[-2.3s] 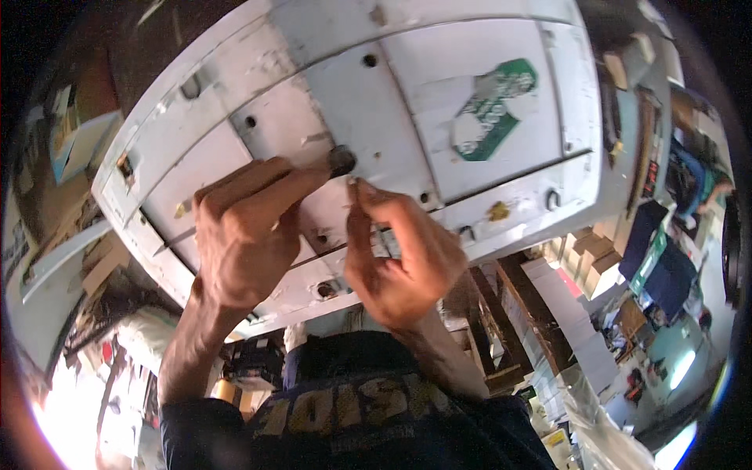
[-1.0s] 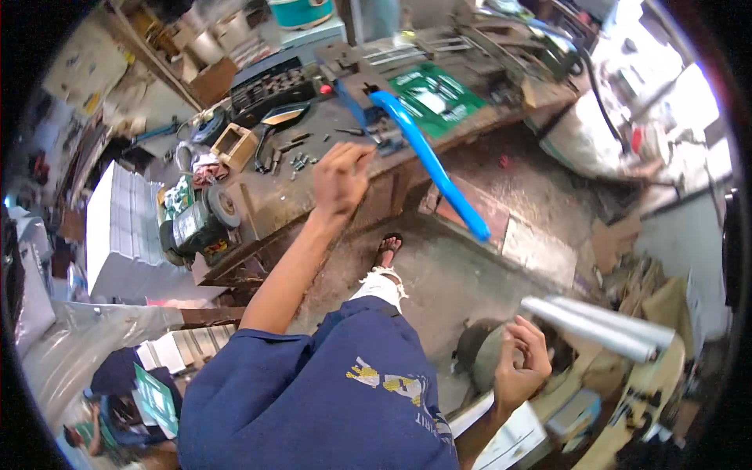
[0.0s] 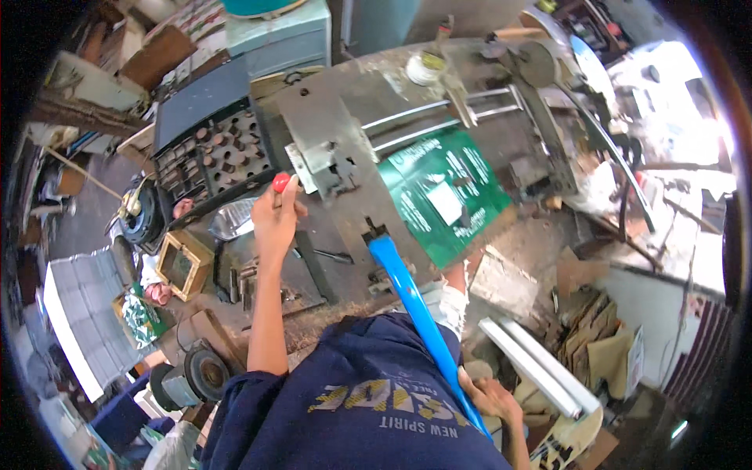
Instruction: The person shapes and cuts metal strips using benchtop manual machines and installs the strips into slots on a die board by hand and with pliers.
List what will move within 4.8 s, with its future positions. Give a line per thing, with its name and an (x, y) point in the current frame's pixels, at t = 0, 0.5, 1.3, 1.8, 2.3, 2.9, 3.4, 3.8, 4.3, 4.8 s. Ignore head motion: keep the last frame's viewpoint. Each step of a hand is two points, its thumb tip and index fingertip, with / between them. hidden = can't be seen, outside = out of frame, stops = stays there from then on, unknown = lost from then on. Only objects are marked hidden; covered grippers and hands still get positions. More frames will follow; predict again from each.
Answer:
thin dark steel strip: (323, 288) (323, 288) (323, 288) (323, 288) (323, 288) (323, 288) (323, 288) (323, 288) (323, 288) (306, 276)
locking lever with red ball knob: (281, 182) (270, 150) (270, 150) (270, 150) (270, 150) hidden hidden hidden (300, 209) (298, 213)
cylindrical steel mandrel pin: hidden hidden hidden hidden (240, 279) (300, 138) (324, 145) stops
cylindrical steel mandrel pin: (331, 146) (326, 147) (317, 150) (237, 237) hidden hidden hidden hidden hidden hidden
small dark bending die block: (342, 172) (341, 165) (469, 219) (435, 221) stops
left hand: (293, 178)/(297, 190) (309, 195)/(311, 187) (332, 158)/(328, 141) (238, 234)/(243, 221) (243, 289)/(232, 274) (289, 136)/(285, 139) (344, 142)/(331, 147) (278, 136)/(269, 148) (309, 220)/(305, 214) (302, 314)/(302, 302)
right hand: (459, 371)/(471, 399) (329, 175)/(351, 168) (456, 213)/(478, 204) (398, 145)/(404, 136) (343, 162)/(368, 158) (314, 184)/(310, 173) (314, 204)/(319, 200) (321, 219)/(317, 212) (335, 224)/(330, 208) (363, 260)/(352, 250)

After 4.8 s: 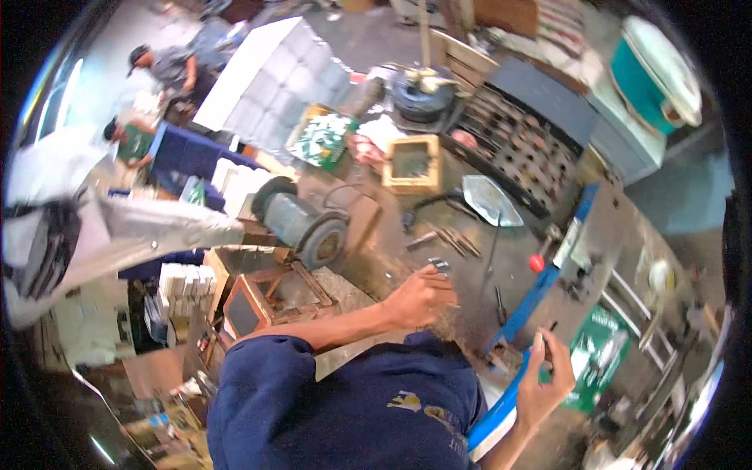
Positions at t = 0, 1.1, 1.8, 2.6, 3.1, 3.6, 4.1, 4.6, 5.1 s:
thin dark steel strip: (479, 294) (618, 321) (599, 261) stops
blue bender lever: (499, 414) (499, 414) (497, 402) (480, 392) (480, 393) (477, 392) (479, 394) (482, 392) (493, 391)
left hand: (442, 306)/(453, 301) (585, 283)/(607, 274) (584, 237)/(603, 233) (583, 244)/(601, 235) (588, 243)/(602, 232) (588, 246)/(603, 233) (586, 246)/(600, 234) (582, 243)/(599, 233) (583, 247)/(594, 230)
right hand: (538, 345)/(543, 333) (643, 357)/(655, 345) (474, 425)/(445, 443) (445, 426)/(446, 436) (446, 431)/(445, 440) (439, 429)/(440, 437) (441, 430)/(440, 436) (445, 431)/(445, 433) (460, 432)/(452, 441)

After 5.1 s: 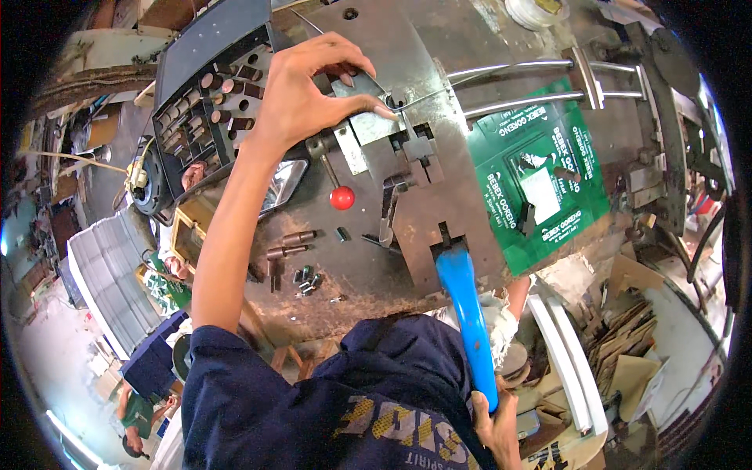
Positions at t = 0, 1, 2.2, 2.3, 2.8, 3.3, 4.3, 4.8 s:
thin dark steel strip: (398, 109) (406, 108) (408, 109) (404, 110) (402, 112) (402, 112) (402, 112) (294, 79)
blue bender lever: (471, 325) (472, 320) (474, 319) (473, 321) (475, 320) (474, 326) (473, 324) (472, 308)
left hand: (381, 103)/(368, 72) (382, 107)/(369, 77) (367, 108)/(359, 80) (352, 99)/(367, 72) (357, 104)/(371, 91) (357, 124)/(370, 113) (361, 129)/(371, 116) (292, 140)/(318, 86)
right hand: (476, 390)/(483, 394) (470, 381)/(483, 375) (471, 375)/(481, 369) (470, 378)/(484, 369) (473, 379)/(482, 369) (475, 387)/(484, 386) (474, 383)/(482, 378) (474, 364)/(484, 355)

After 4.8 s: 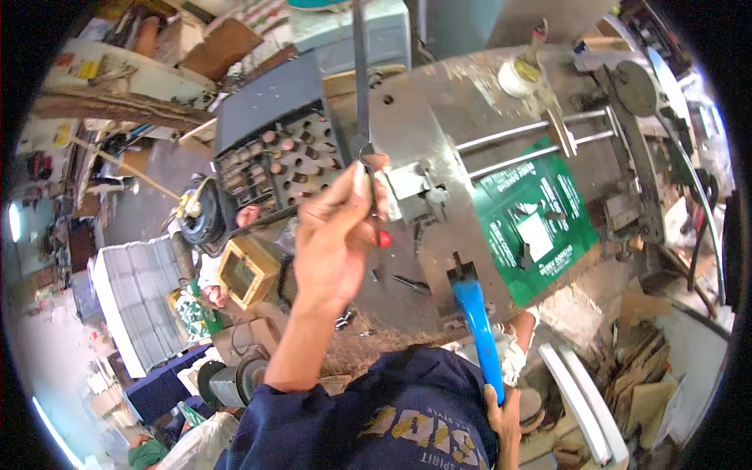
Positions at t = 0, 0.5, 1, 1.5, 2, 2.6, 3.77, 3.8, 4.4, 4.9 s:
thin dark steel strip: (365, 150) (414, 251) (533, 349) (506, 311) (423, 171) (424, 172) (604, 363) (608, 394) outside outside
blue bender lever: (483, 341) (485, 352) (502, 410) (502, 410) (483, 357) (482, 349) (474, 346) (475, 350) outside hidden
left hand: (365, 186)/(377, 156) (406, 267)/(425, 227) (407, 319)/(203, 356) (383, 260)/(430, 258) (396, 200)/(394, 193) (402, 204)/(403, 193) (499, 318)/(522, 325) (513, 343)/(537, 352) outside outside
right hand: (487, 388)/(496, 383) (481, 371)/(510, 345) (524, 341)/(533, 323) (574, 322)/(591, 292) (485, 387)/(485, 395) (487, 389)/(490, 385) (479, 375)/(488, 377) (477, 374)/(491, 373) outside outside

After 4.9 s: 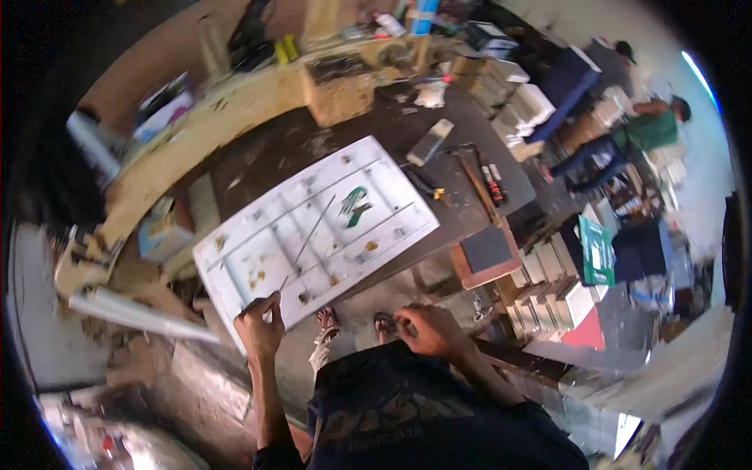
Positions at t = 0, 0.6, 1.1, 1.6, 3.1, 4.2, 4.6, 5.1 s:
thin dark steel strip: (301, 253) (266, 220) (291, 230) (289, 213) (289, 213) (293, 198) (306, 196) (294, 223)
white die board: (315, 239) (315, 239) (315, 239) (315, 239) (317, 238) (297, 231) stops
left hand: (272, 302)/(273, 295) (272, 243)/(270, 241) (282, 237)/(281, 242) (263, 261)/(250, 266) (247, 349)/(252, 345) (288, 227)/(278, 217) (284, 228)/(283, 216) (288, 266)/(282, 251)
right hand: (401, 329)/(398, 319) (351, 293)/(351, 286) (393, 161)/(394, 161) (493, 18)/(495, 15) (353, 163)/(355, 150) (381, 196)/(385, 188) (333, 170)/(326, 169) (321, 186)/(309, 193)

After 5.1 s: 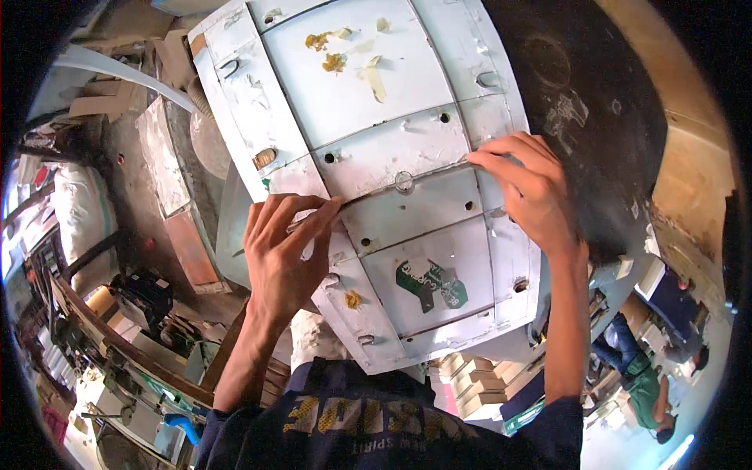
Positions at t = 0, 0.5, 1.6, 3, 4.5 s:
left hand: (325, 224)/(337, 201) (352, 232)/(379, 191) (355, 211)/(373, 190) (357, 211)/(375, 195) (359, 208)/(378, 194)
right hand: (503, 172)/(480, 157) (511, 180)/(488, 155) (507, 166)/(490, 152) (519, 168)/(512, 148) (554, 337)/(580, 309)

